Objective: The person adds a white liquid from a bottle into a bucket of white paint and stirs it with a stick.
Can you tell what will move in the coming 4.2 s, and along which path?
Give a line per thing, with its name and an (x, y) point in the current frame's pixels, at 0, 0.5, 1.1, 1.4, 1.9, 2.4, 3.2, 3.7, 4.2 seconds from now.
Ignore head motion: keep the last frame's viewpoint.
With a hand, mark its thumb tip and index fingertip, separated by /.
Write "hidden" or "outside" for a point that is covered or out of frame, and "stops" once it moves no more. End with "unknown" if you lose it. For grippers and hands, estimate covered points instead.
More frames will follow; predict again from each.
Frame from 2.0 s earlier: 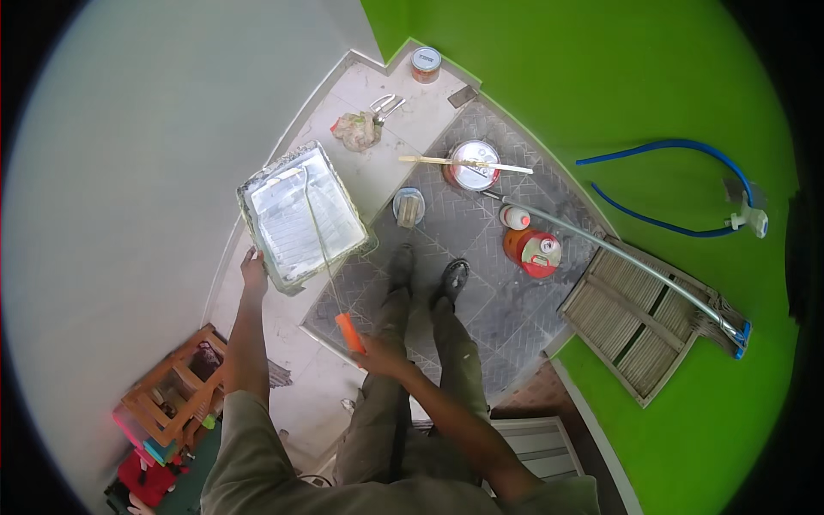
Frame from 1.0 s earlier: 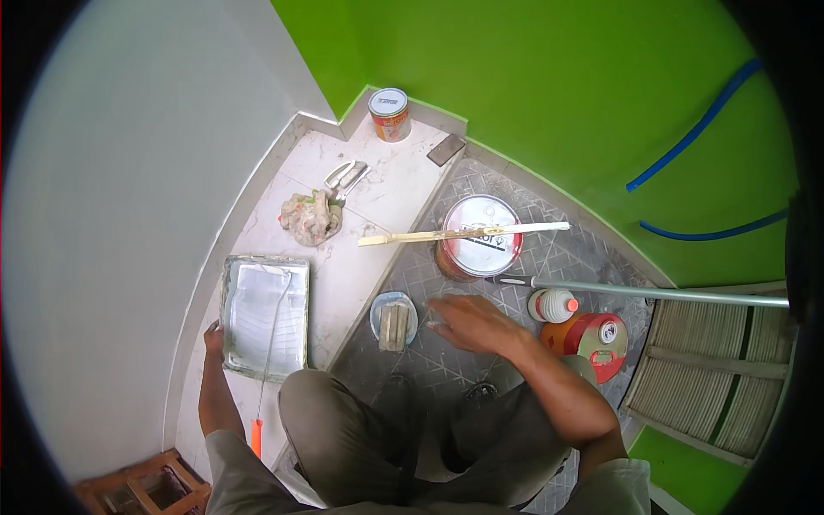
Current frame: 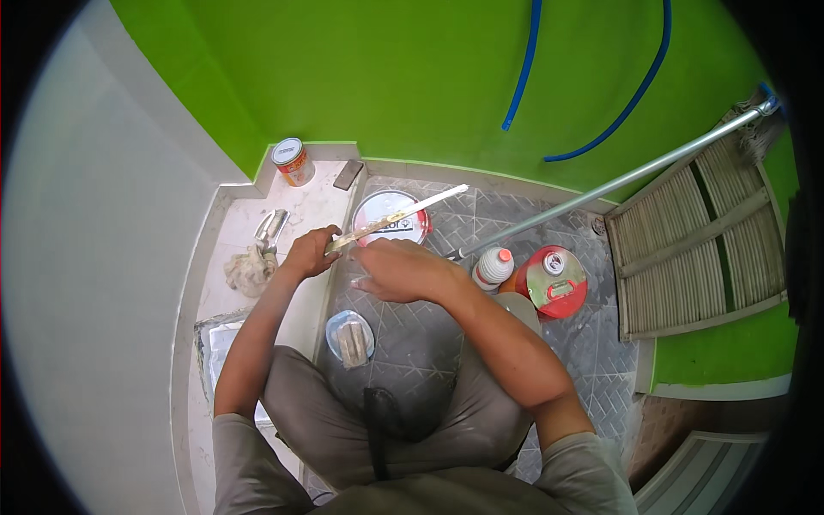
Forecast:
wooden stirring stick: (397, 216) (373, 172) (331, 153) (335, 150) (322, 148) (315, 144) (313, 132) (318, 134) (355, 157)
large red and orange paint bucket: (390, 224) (387, 235) (390, 238) (388, 238) (385, 237) (378, 236) (388, 235) stops
round white paint bucket lid: (390, 218) (384, 222) (387, 224) (382, 224) (370, 227) (356, 219) (447, 180) (423, 203) (423, 204)
left hand: (338, 254)/(335, 232) (319, 229)/(317, 221) (320, 220)/(314, 216) (328, 215)/(322, 211) (321, 215)/(316, 211) (313, 217)/(308, 213) (302, 219)/(298, 213) (296, 228)/(291, 221) (309, 236)/(306, 229)
right hand: (356, 284)/(354, 258) (400, 237)/(419, 226) (396, 252)/(383, 186) (395, 250)/(382, 182) (387, 262)/(374, 187) (384, 247)/(369, 169) (500, 164)/(457, 165) (467, 186)/(452, 207) (437, 213)/(447, 219)

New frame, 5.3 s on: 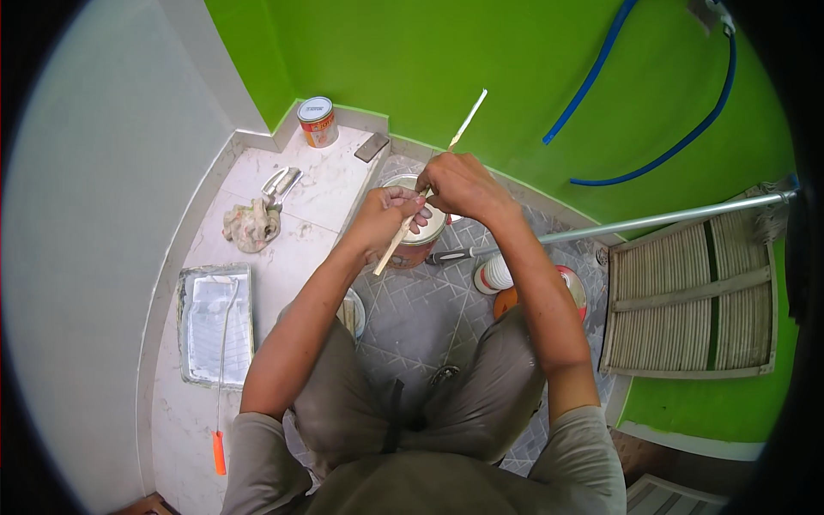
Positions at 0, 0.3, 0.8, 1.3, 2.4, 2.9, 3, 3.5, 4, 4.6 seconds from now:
wooden stirring stick: (430, 184) (420, 166) (474, 139) (466, 133) stops
white ribbed plastic bottle: (493, 274) (493, 274) (493, 274) (493, 274) (493, 274) (493, 277) (489, 279) (456, 287) (435, 296) (442, 270)
small orange bottle cap: hidden (514, 263) (514, 263) (514, 263) (514, 263) (514, 266) (513, 266) (492, 255) (472, 270) (565, 271)
left hand: (420, 196)/(424, 199) (379, 149)/(406, 175) (343, 157)/(356, 162) (331, 171)/(336, 170) (363, 197)/(360, 182) (418, 235)/(418, 217) (440, 250)/(441, 231) (470, 303)/(454, 245) (445, 320)/(459, 265) (443, 302)/(457, 233)
right hand: (437, 191)/(422, 182) (441, 168)/(437, 160) (469, 132)/(473, 133) (461, 122)/(465, 125) (521, 254)/(524, 247) (505, 264)/(520, 263) (506, 264)/(524, 264) (479, 241)/(509, 254) (476, 267)/(492, 252) (554, 274)/(562, 249)

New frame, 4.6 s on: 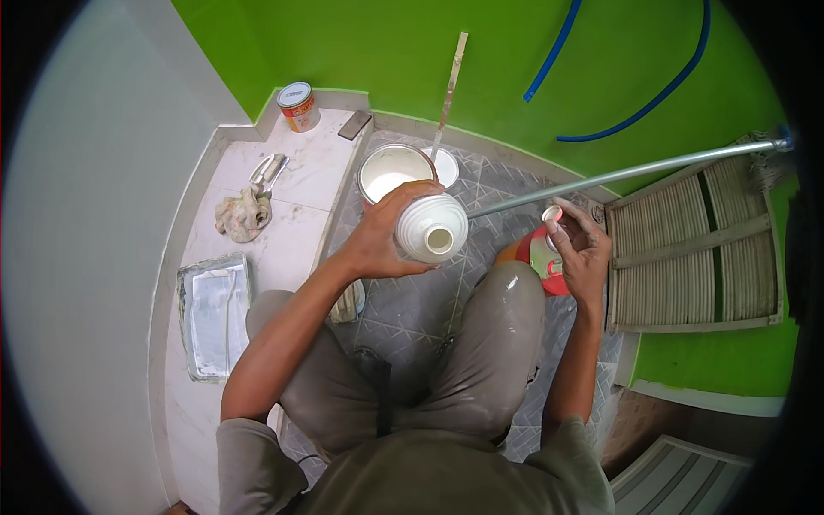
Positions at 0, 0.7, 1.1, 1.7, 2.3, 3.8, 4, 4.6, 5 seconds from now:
white ribbed plastic bottle: (429, 229) (437, 224) (450, 236) (470, 248) (455, 263) (419, 271) (413, 271) stops
small orange bottle cap: (552, 215) (550, 313) (534, 327) (512, 345) stops
red metal canister with spout: (541, 260) (541, 260) (541, 260) (536, 261) (539, 262) (513, 257) (507, 255) stops
left hand: (433, 263)/(439, 191) (435, 258)/(435, 183) (447, 269)/(448, 198) (473, 272)/(470, 221) (463, 283)/(464, 231) (430, 282)/(437, 238) (426, 282)/(431, 240) (420, 281)/(425, 238) (421, 280)/(425, 236)
right hand: (545, 225)/(550, 199) (541, 314)/(554, 309) (507, 347)/(515, 340) (563, 275)/(562, 261) (553, 272)/(570, 259) (496, 270)/(508, 246) (488, 268)/(498, 243) (483, 263)/(494, 241) (482, 262)/(493, 239)

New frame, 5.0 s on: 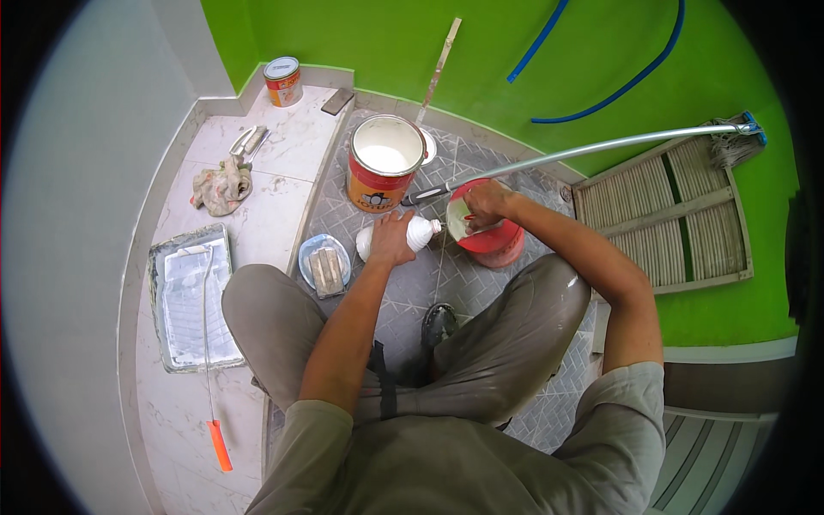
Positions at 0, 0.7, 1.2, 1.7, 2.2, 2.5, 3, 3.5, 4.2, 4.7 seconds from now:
white ribbed plastic bottle: (398, 237) (398, 237) (409, 235) (436, 227) (467, 217) (461, 203) (471, 125) (445, 148) (427, 153) (425, 166)
small orange bottle cap: (497, 314) (497, 314) (497, 314) (497, 314) (497, 314) (496, 315) (496, 316) (523, 298) (489, 142) (477, 144)
red metal canister with spout: (485, 224) (487, 224) (492, 226) (513, 240) stops
right hand: (467, 230)/(477, 209) (469, 231)/(478, 208) (477, 232)/(488, 209) (509, 241)/(528, 229) (521, 240)/(537, 241) (565, 241)/(562, 256) (481, 318)/(508, 308) (510, 300)/(518, 297) (482, 166)/(489, 132) (483, 169)/(479, 138)

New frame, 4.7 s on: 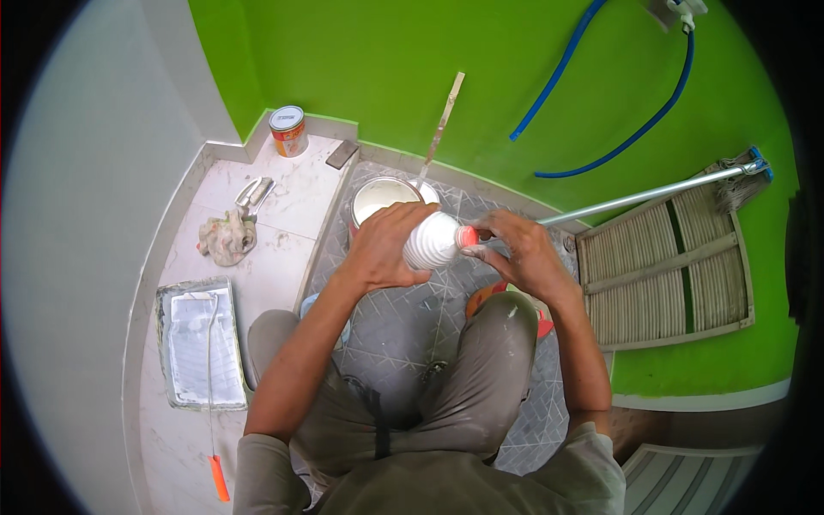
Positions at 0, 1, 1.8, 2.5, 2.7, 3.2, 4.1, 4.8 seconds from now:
white ribbed plastic bottle: (420, 243) (436, 241) (507, 209) (471, 205) (468, 192) (464, 191) (514, 172) (502, 172)
small orange bottle cap: (467, 237) (480, 218) (520, 198) (520, 178) (531, 173) hidden hidden hidden
left hand: (423, 266)/(433, 203) (448, 265)/(444, 197) (452, 237)/(406, 164) (447, 248)/(409, 168) (447, 252)/(412, 171) (437, 236)/(410, 169) (411, 191)/(374, 151) (411, 186)/(379, 152)
right hand: (476, 251)/(472, 222) (471, 212)/(497, 225) (514, 195)/(535, 197) (520, 168)/(542, 190) (532, 156)/(539, 183) (522, 155)/(526, 188) (561, 155)/(564, 183) (556, 151)/(551, 174)

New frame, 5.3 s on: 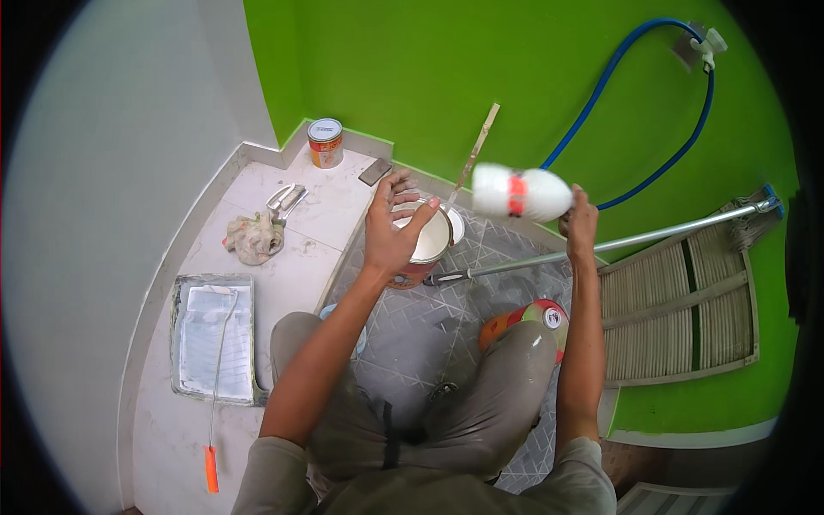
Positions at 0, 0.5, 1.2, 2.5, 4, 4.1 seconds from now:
white ribbed plastic bottle: (520, 194) (517, 186) (525, 171) (460, 239) (467, 228) (465, 230)
small orange bottle cap: hidden hidden hidden (489, 201) (521, 187) (514, 187)
left hand: (434, 199)/(406, 168) (430, 193)/(403, 166) (418, 186)/(400, 167) (485, 261)/(447, 205) (483, 260)/(447, 193) (483, 261)/(446, 193)
right hand: (576, 183)/(562, 205) (574, 178)/(558, 195) (584, 176)/(570, 194) (465, 190)/(505, 213) (503, 174)/(527, 204) (496, 177)/(523, 207)

